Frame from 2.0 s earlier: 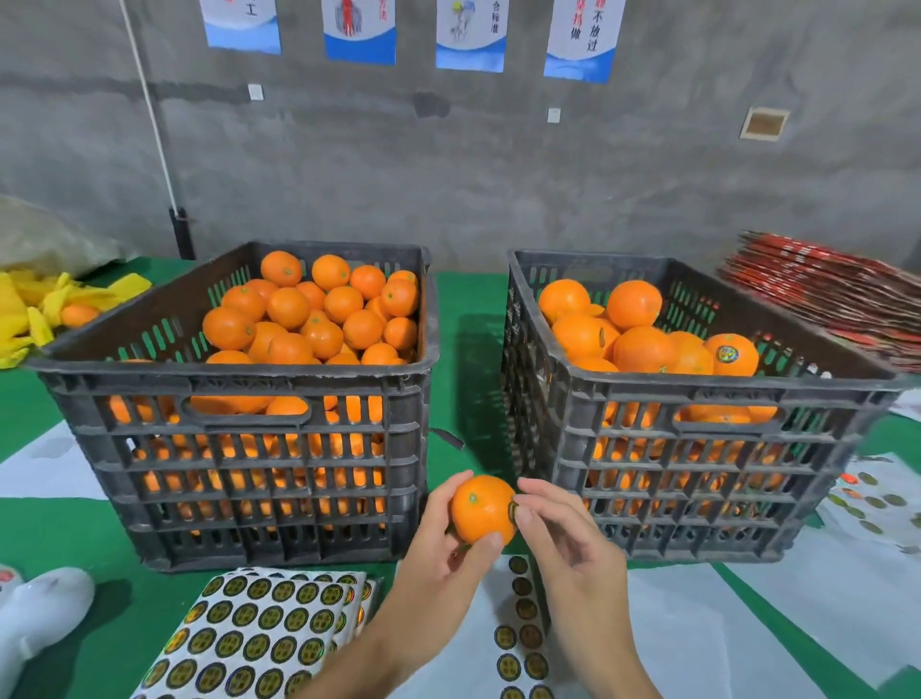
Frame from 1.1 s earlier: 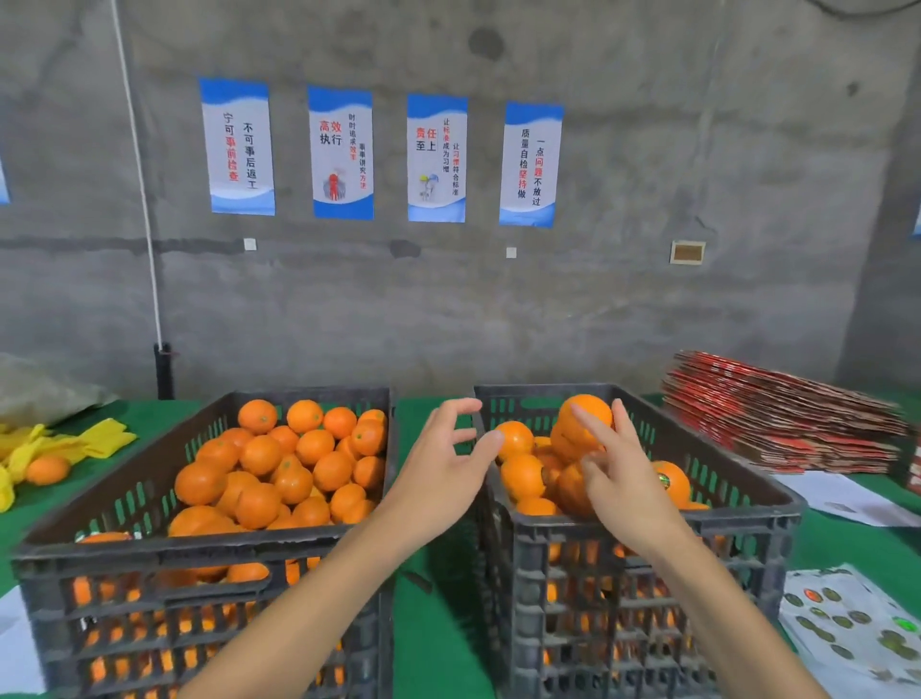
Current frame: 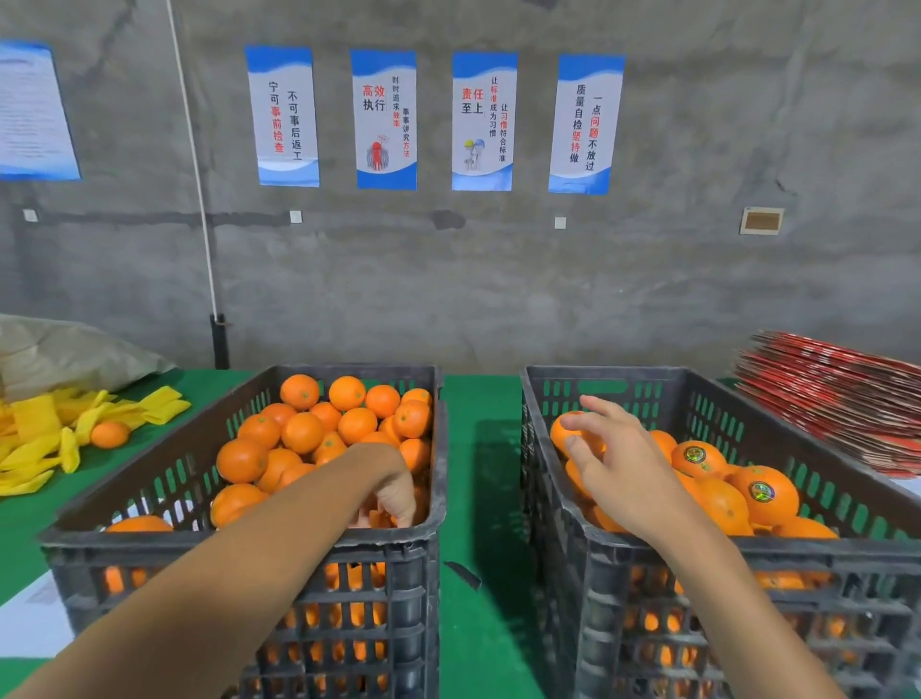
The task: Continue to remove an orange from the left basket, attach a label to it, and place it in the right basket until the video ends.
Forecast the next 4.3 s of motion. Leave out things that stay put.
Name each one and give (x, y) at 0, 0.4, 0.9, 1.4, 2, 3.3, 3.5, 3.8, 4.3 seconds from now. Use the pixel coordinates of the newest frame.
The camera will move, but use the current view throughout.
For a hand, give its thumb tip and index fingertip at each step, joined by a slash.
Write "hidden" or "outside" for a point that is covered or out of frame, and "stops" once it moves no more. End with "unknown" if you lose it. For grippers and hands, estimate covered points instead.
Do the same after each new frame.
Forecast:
orange: (412, 418) (412, 418) (409, 423) (431, 370) (532, 629) outside outside outside outside
left hand: (399, 533)/(385, 524) (415, 452)/(420, 388) (394, 432)/(409, 386) (423, 393)/(430, 350) (547, 674)/(532, 557) outside/(483, 663) outside/(480, 665) outside/(481, 665) outside/(484, 670)
right hand: (572, 433)/(560, 419) (566, 430)/(561, 416) (561, 433)/(557, 420) (568, 422)/(564, 404) (551, 647)/(555, 591) outside outside outside outside

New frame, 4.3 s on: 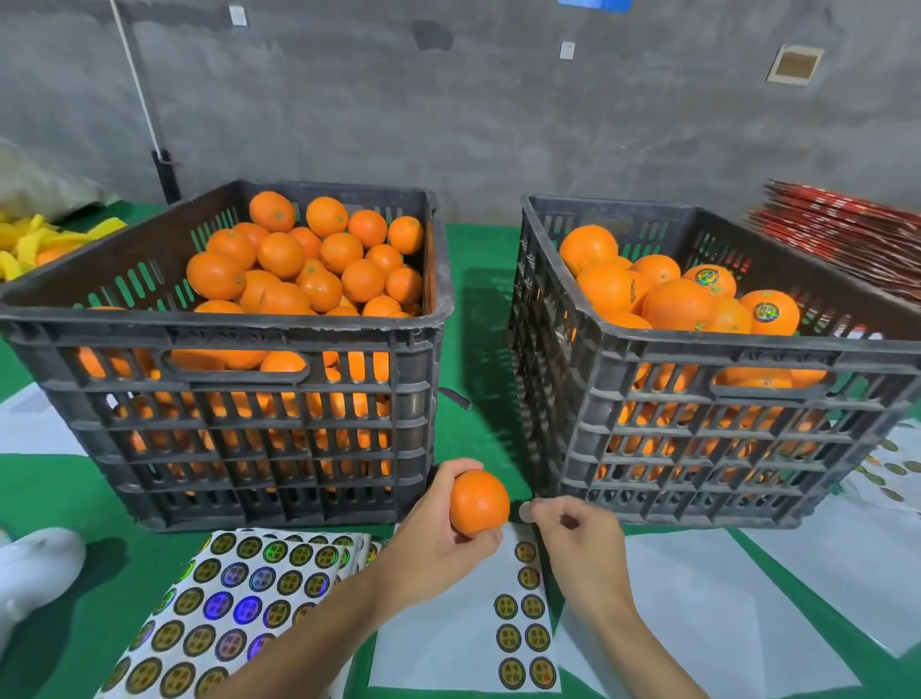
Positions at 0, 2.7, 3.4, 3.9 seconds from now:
orange: hidden hidden (536, 386) (477, 513)
left hand: (504, 537)/(479, 463) (398, 316)/(399, 280) (562, 425)/(541, 325) (499, 522)/(474, 487)
right hand: (532, 508)/(523, 516) (625, 225)/(626, 200) (591, 394)/(570, 353) (512, 582)/(513, 542)

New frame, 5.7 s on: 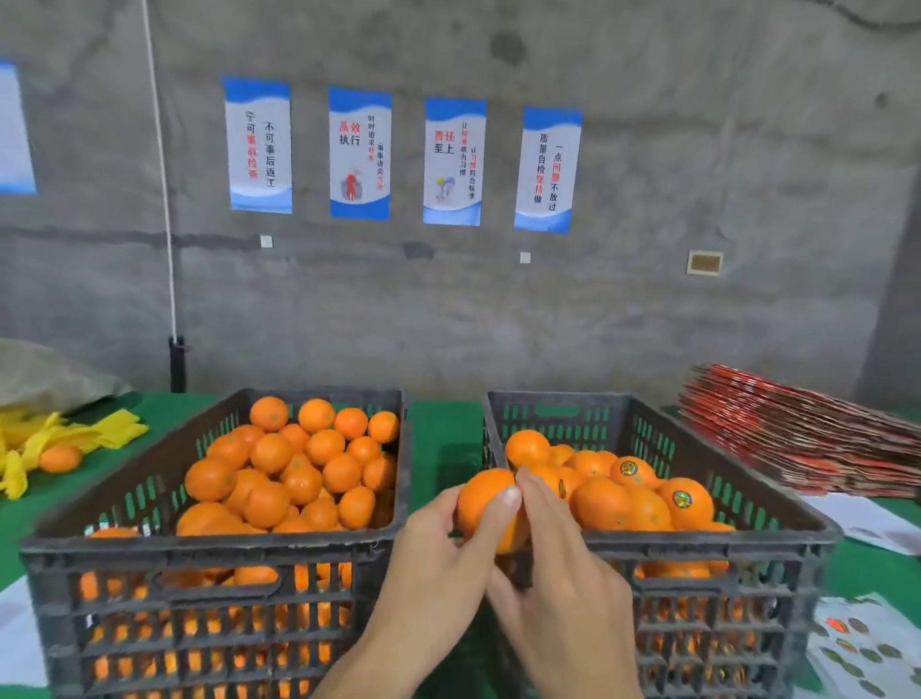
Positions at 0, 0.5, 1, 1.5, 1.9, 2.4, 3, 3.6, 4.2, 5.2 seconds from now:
orange: (492, 510) (567, 429) hidden hidden hidden hidden hidden hidden hidden hidden
orange: hidden hidden hidden hidden hidden (451, 444) outside (441, 687) (436, 691) (442, 687)
left hand: (513, 491)/(506, 483) (405, 423)/(415, 417) (368, 496)/(372, 463) (353, 492)/(349, 456) (363, 439)/(360, 405) (467, 473)/(440, 399) outside/(452, 659) (459, 698)/(435, 643) outside/(429, 642) (461, 694)/(434, 640)
right hand: (467, 572)/(516, 487) (591, 470)/(588, 423) (524, 457)/(507, 414) (511, 455)/(507, 426) (507, 449)/(500, 426) (471, 471)/(487, 428) outside/(464, 683) outside outside (494, 685)/outside

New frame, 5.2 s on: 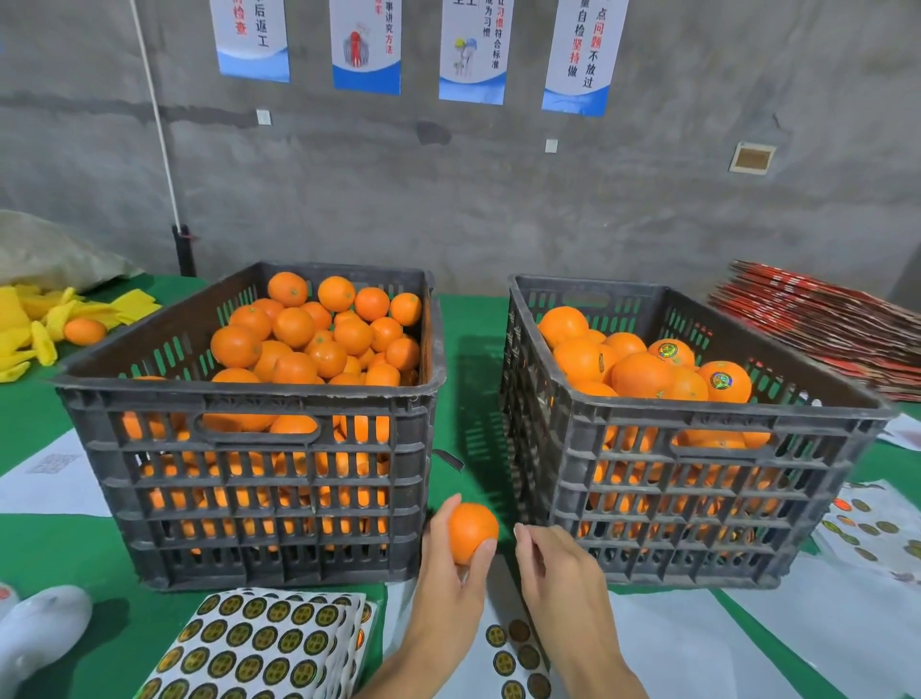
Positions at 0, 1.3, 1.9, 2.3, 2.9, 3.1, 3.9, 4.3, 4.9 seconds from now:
orange: (472, 532) (587, 300) (583, 293) hidden hidden hidden hidden hidden hidden
orange: hidden hidden hidden hidden hidden (398, 269) (482, 544) (469, 574) (470, 579)
left hand: (489, 538)/(465, 495) (570, 285)/(557, 274) (426, 301)/(421, 270) (342, 359)/(352, 319) (342, 336)/(333, 318) (415, 272)/(398, 248) (499, 540)/(470, 506) (473, 563)/(459, 545) (475, 567)/(460, 544)
right hand: (521, 532)/(517, 546) (562, 334)/(619, 283) (581, 302)/(585, 281) (496, 284)/(504, 259) (485, 294)/(485, 267) (456, 293)/(458, 246) (509, 585)/(508, 543) (492, 662)/(501, 632) (499, 635)/(501, 652)

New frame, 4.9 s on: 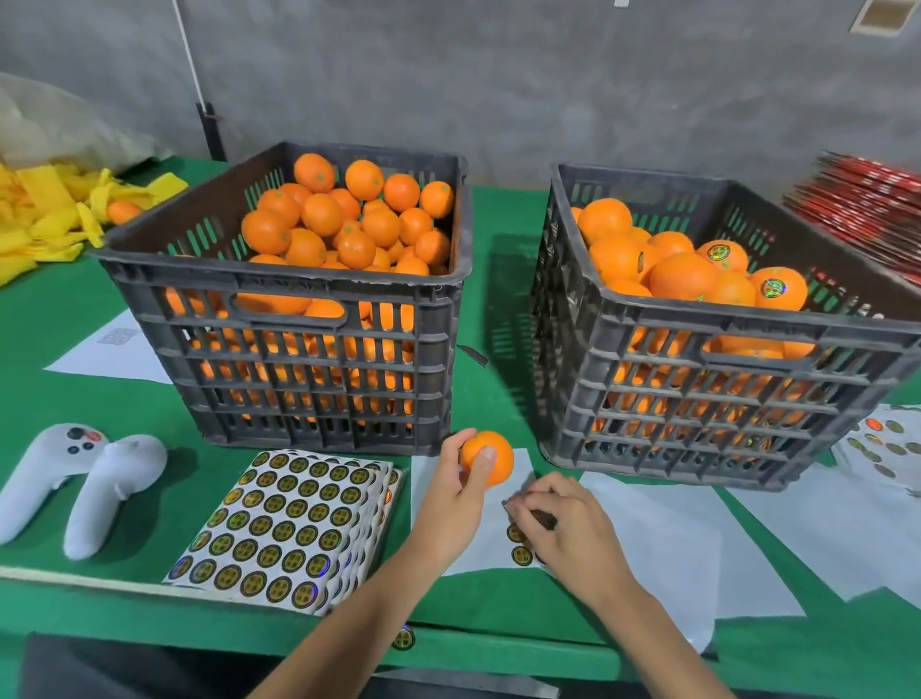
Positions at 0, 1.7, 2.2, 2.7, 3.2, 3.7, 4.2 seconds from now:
orange: hidden hidden hidden hidden (471, 160) (544, 363) (489, 447)
right hand: (510, 505)/(510, 518) (544, 199)/(559, 160) (549, 201)/(560, 171) (553, 202)/(559, 177) (511, 194)/(512, 147) (573, 384)/(577, 353) (520, 516)/(526, 492)

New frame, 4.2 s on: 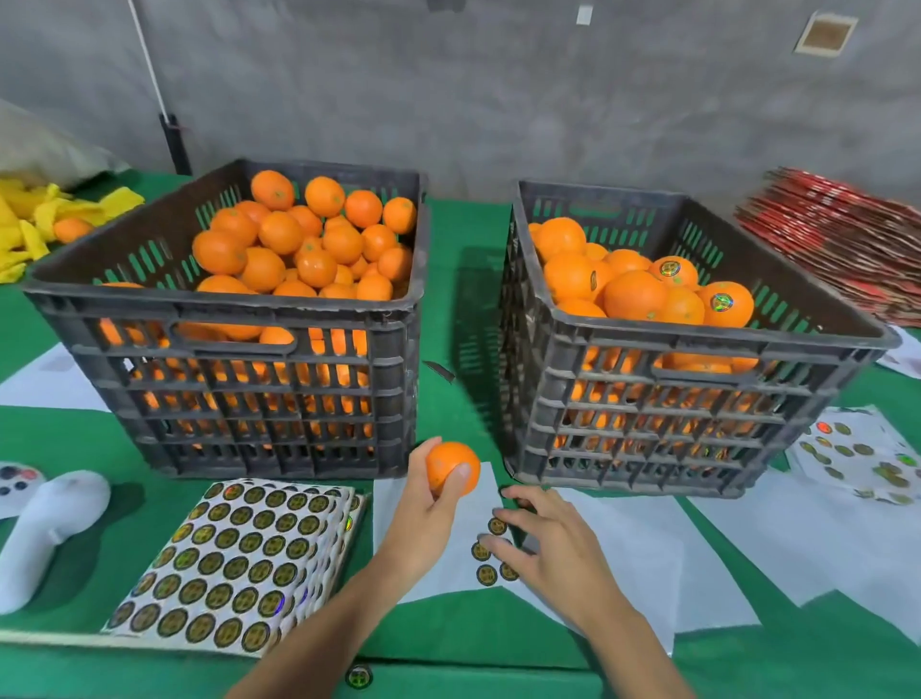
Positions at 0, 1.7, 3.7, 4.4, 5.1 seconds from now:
orange: (452, 468) (526, 253) hidden hidden hidden
orange: hidden hidden hidden (497, 314) (460, 469)
left hand: (466, 468)/(445, 437) (535, 237)/(523, 196) (314, 327)/(287, 305) (515, 346)/(484, 262) (477, 475)/(449, 443)
right hand: (485, 537)/(491, 512) (507, 301)/(556, 244) (507, 231)/(507, 254) (528, 353)/(536, 311) (482, 565)/(490, 528)

